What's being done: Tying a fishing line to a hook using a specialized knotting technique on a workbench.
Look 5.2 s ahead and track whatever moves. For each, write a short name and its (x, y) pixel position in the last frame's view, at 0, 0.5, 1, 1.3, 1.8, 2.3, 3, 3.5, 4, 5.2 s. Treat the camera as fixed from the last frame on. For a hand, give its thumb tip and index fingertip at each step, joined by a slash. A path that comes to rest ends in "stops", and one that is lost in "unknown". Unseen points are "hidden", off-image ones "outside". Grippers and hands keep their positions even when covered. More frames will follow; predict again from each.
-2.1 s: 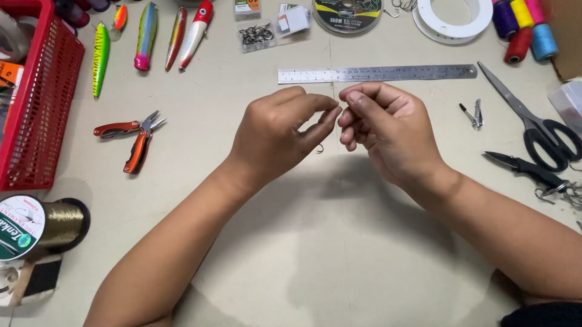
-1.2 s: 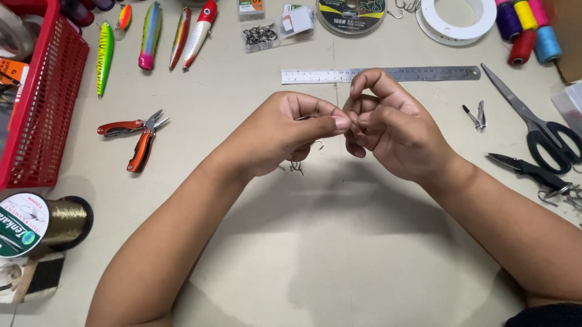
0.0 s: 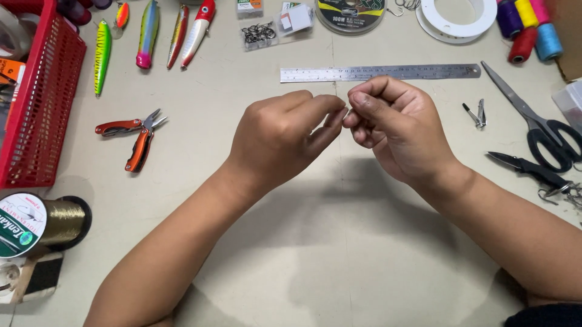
clear fishing line with hooks: (348, 111) (347, 112) (348, 117) (347, 109) (345, 107) (338, 103) (344, 106) (345, 117) (328, 110) (325, 102)
left hand: (335, 107)/(331, 117) (331, 110)/(320, 129) (342, 117)/(344, 126) (341, 105)/(339, 120) (338, 105)/(338, 116) (332, 106)/(327, 116) (337, 112)/(330, 124) (338, 120)/(333, 134) (322, 109)/(320, 120) (310, 94)/(309, 119)
right hand: (355, 97)/(356, 101) (357, 95)/(349, 90) (362, 117)/(352, 104) (353, 121)/(360, 104) (362, 105)/(354, 103) (357, 92)/(353, 103) (368, 83)/(365, 88) (367, 97)/(366, 70) (333, 114)/(334, 108) (343, 101)/(344, 107)

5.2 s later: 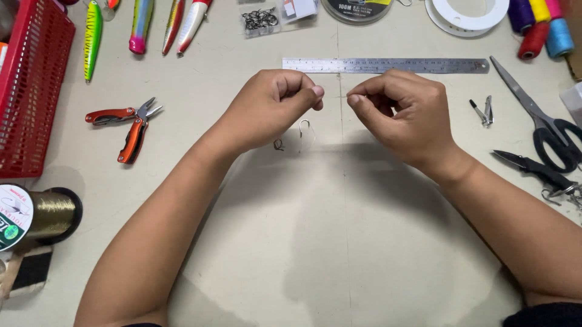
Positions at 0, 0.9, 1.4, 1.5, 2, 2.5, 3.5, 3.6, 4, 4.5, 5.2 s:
clear fishing line with hooks: (335, 96) (336, 95) (341, 94) (341, 92) (322, 104) (314, 111) (331, 101) (332, 102) (333, 105) (335, 108) (336, 109)
left hand: (320, 87)/(317, 113) (322, 83)/(292, 108) (323, 90)/(303, 112) (325, 87)/(307, 109) (319, 104)/(312, 109) (311, 100)/(318, 105) (324, 86)/(285, 110) (324, 88)/(285, 110) (319, 99)/(287, 113) (323, 109)/(290, 117) (325, 115)/(293, 121)
right hand: (353, 95)/(354, 102) (355, 91)/(355, 98) (363, 88)/(365, 93) (365, 81)/(364, 89) (377, 68)/(377, 49) (366, 78)/(356, 67) (340, 103)/(341, 105) (342, 102)/(341, 104) (345, 99)/(346, 105) (351, 94)/(349, 101) (351, 91)/(352, 98)

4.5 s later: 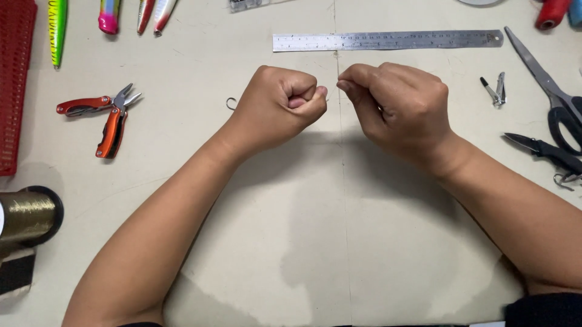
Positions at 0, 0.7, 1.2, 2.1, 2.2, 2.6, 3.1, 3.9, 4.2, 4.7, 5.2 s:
clear fishing line with hooks: (332, 92) (334, 94) (280, 103) (283, 84) (292, 84) (358, 91) (361, 95) (319, 84) (320, 67) (326, 54) (319, 60)
left hand: (319, 93)/(282, 104) (321, 100)/(285, 108) (280, 24)/(271, 64) (282, 29)/(310, 30) (282, 26)/(308, 24) (310, 48)/(330, 63) (318, 81)/(323, 89) (302, 79)/(307, 77) (295, 71)/(300, 68) (293, 57)/(288, 68) (292, 53)/(298, 62)
right hand: (350, 75)/(348, 84) (350, 72)/(351, 80) (386, 42)/(373, 22) (291, 57)/(296, 64) (304, 56)/(308, 65) (393, 58)/(393, 70) (392, 107)/(391, 110) (332, 89)/(331, 81) (339, 63)/(336, 66) (356, 46)/(358, 55) (343, 58)/(343, 64)

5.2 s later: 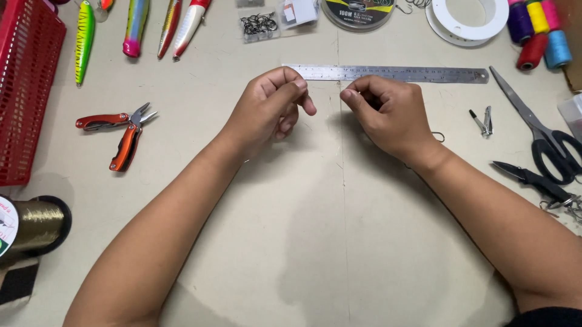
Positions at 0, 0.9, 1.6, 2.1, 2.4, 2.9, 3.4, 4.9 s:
clear fishing line with hooks: (326, 91) (318, 93) (326, 112) (334, 111) (333, 113) (333, 119) (335, 111) (332, 107)
left hand: (303, 84)/(308, 92) (286, 84)/(292, 86) (324, 103)/(323, 102) (328, 116)/(332, 121) (325, 111)/(330, 116) (329, 119)/(330, 117) (327, 111)/(329, 108) (330, 100)/(329, 109)
right hand: (347, 89)/(347, 95) (345, 96)/(345, 97) (331, 110)/(330, 111) (342, 106)/(337, 105) (335, 112)/(329, 111) (335, 116)/(335, 117) (341, 111)/(342, 119) (329, 112)/(333, 101)

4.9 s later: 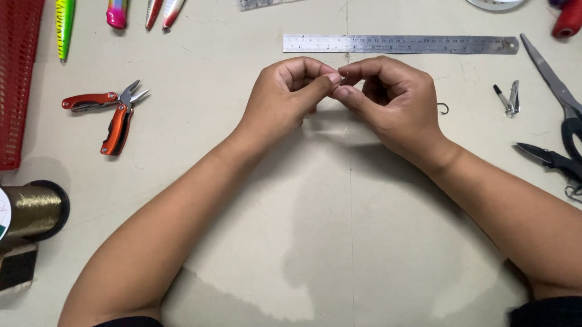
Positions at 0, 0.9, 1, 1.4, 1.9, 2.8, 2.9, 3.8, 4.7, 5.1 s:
left hand: (337, 75)/(336, 86) (337, 78)/(337, 87) (337, 78)/(337, 87) (336, 78)/(335, 86) (338, 84)/(335, 92) (339, 93)/(334, 91) (336, 88)/(332, 87) stops
right hand: (336, 90)/(341, 77) (350, 80)/(358, 81) (351, 81)/(351, 82) (349, 81)/(344, 79) (348, 85)/(344, 83) (348, 84)/(347, 89) (349, 87)/(345, 88) (350, 83)/(348, 84) (349, 85)/(341, 89) (350, 84)/(345, 88)

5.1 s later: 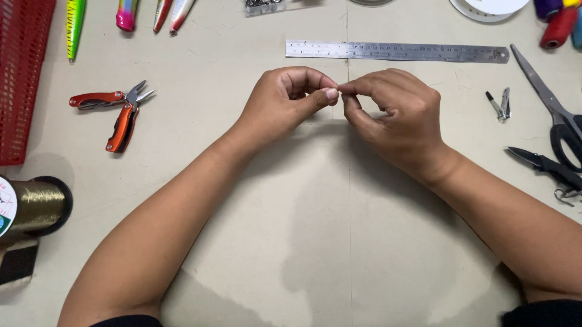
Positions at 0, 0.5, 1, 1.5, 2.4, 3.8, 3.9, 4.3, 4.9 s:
right hand: (350, 88)/(346, 91) (346, 96)/(347, 99) (349, 88)/(347, 92) (353, 87)/(351, 89) (352, 87)/(355, 83) (344, 91)/(345, 94) (344, 95)/(344, 95) (343, 93)/(341, 96) (351, 87)/(350, 87)

